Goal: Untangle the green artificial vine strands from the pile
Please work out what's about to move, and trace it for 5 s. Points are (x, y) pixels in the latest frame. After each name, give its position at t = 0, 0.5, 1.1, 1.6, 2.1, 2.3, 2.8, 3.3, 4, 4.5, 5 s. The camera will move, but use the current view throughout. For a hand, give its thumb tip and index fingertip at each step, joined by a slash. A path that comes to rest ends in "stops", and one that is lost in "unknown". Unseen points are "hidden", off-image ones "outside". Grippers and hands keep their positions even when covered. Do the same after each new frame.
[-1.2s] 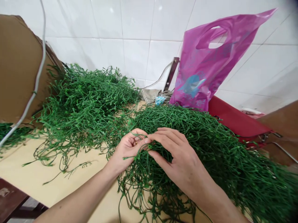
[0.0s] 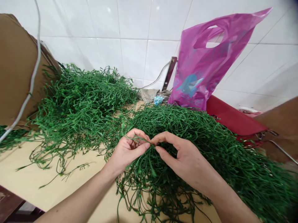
green artificial vine strand: (140, 139) (139, 141) (139, 143) (136, 133) (139, 137) (141, 139) (137, 135) (138, 135) (139, 138) (130, 129) (131, 137)
left hand: (153, 144)/(146, 141) (151, 143)/(145, 141) (150, 147)/(150, 144) (149, 137)/(146, 146) (150, 142)/(149, 148) (154, 146)/(152, 152) (153, 141)/(147, 144) (148, 137)/(148, 140) (153, 142)/(152, 150) (138, 127)/(139, 130) (148, 136)/(145, 136)
right hand: (158, 148)/(151, 146) (158, 138)/(156, 142) (160, 148)/(154, 150) (167, 136)/(163, 138) (155, 143)/(151, 145) (158, 149)/(159, 151) (160, 138)/(157, 132) (155, 147)/(149, 139) (150, 144)/(155, 148) (156, 137)/(157, 141) (157, 142)/(156, 138)

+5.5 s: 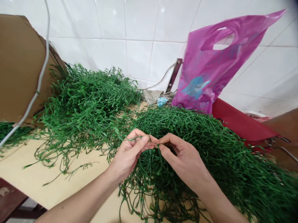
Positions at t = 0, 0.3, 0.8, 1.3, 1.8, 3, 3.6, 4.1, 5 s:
green artificial vine strand: (137, 138) (130, 131) (135, 141) (129, 130) hidden hidden hidden hidden hidden
tangled bunch of green vine strands: hidden hidden hidden hidden hidden (145, 138) (125, 138) (136, 102) (115, 109)
left hand: (151, 137)/(147, 142) (140, 128)/(136, 134) (149, 138)/(146, 142) (144, 133)/(142, 139) (64, 105)/(87, 97) (125, 140)/(126, 126) (116, 140)/(116, 133) (86, 126)/(83, 113) (115, 126)/(104, 91)
right hand: (159, 147)/(157, 151) (167, 136)/(165, 137) (148, 153)/(144, 158) (163, 166)/(170, 178) (169, 146)/(160, 137) unknown

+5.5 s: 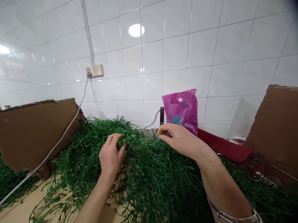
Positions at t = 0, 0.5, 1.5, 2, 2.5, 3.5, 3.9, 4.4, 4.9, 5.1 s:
tangled bunch of green vine strands: (142, 141) (144, 124) (135, 172) (136, 167) (133, 166) (140, 159) (137, 163) (132, 161) (139, 169) (139, 166)
left hand: (120, 142)/(122, 136) (96, 125)/(98, 121) (136, 160)/(138, 157) (134, 170)/(136, 155) (128, 170)/(136, 162) (125, 170)/(130, 156) (133, 165)/(132, 161) (128, 160)/(126, 161) (139, 167)/(136, 162) (136, 162)/(136, 162)
right hand: (161, 134)/(158, 138) (163, 117)/(164, 124) (136, 222)/outside outside (153, 198)/(150, 200) (151, 145)/(151, 145) (148, 145)/(149, 147) (152, 140)/(152, 138) (143, 153)/(140, 158) (147, 150)/(146, 156)

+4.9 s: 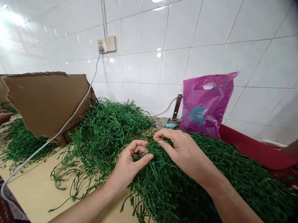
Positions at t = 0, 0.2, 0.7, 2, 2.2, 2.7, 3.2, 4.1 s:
tangled bunch of green vine strands: (151, 155) (151, 153) (159, 155) (151, 158) (149, 153) (152, 156) (153, 155) (155, 161)
left hand: (150, 153)/(147, 147) (148, 148)/(147, 147) (157, 149)/(157, 150) (148, 152)/(147, 158) (146, 146)/(146, 148) (151, 150)/(150, 149) (155, 152)/(154, 144) (154, 151)/(153, 160)
right hand: (157, 139)/(154, 144) (163, 137)/(161, 143) (164, 145)/(158, 147) (162, 148)/(162, 153) (183, 136)/(180, 141) (155, 146)/(152, 146) (156, 145)/(154, 147) (203, 125)/(199, 124)

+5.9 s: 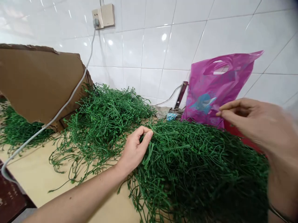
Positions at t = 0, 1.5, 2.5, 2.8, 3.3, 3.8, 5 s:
left hand: (151, 135)/(151, 142) (154, 141)/(151, 142) (155, 137)/(154, 143) (159, 137)/(155, 144) (158, 135)/(155, 137) (154, 136)/(154, 134) (152, 139)/(152, 141)
right hand: (220, 110)/(218, 112) (153, 135)/(150, 139) (162, 134)/(160, 132) (165, 137)/(165, 134) (227, 123)/(228, 122) (156, 139)/(154, 134) (169, 134)/(168, 137)

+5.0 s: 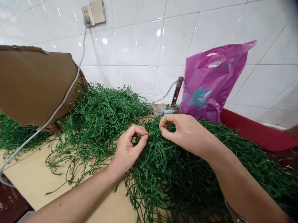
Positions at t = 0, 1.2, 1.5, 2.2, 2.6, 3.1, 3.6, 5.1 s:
left hand: (146, 136)/(146, 137) (152, 135)/(151, 138) (154, 133)/(150, 140) (150, 129)/(148, 132) (152, 131)/(148, 132) (151, 133)/(147, 135) (148, 129)/(145, 136) (152, 134)/(157, 140)
right hand: (163, 129)/(162, 133) (160, 133)/(155, 132) (160, 131)/(156, 128) (181, 111)/(177, 109) (151, 131)/(146, 132) (151, 130)/(149, 134) (156, 122)/(152, 128) (189, 116)/(181, 119)

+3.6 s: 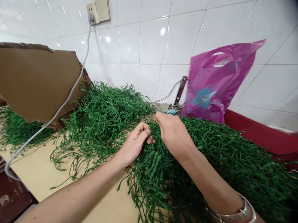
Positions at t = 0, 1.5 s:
left hand: (151, 128)/(148, 135) (155, 133)/(160, 140)
right hand: (159, 121)/(155, 127) (193, 116)/(184, 119)

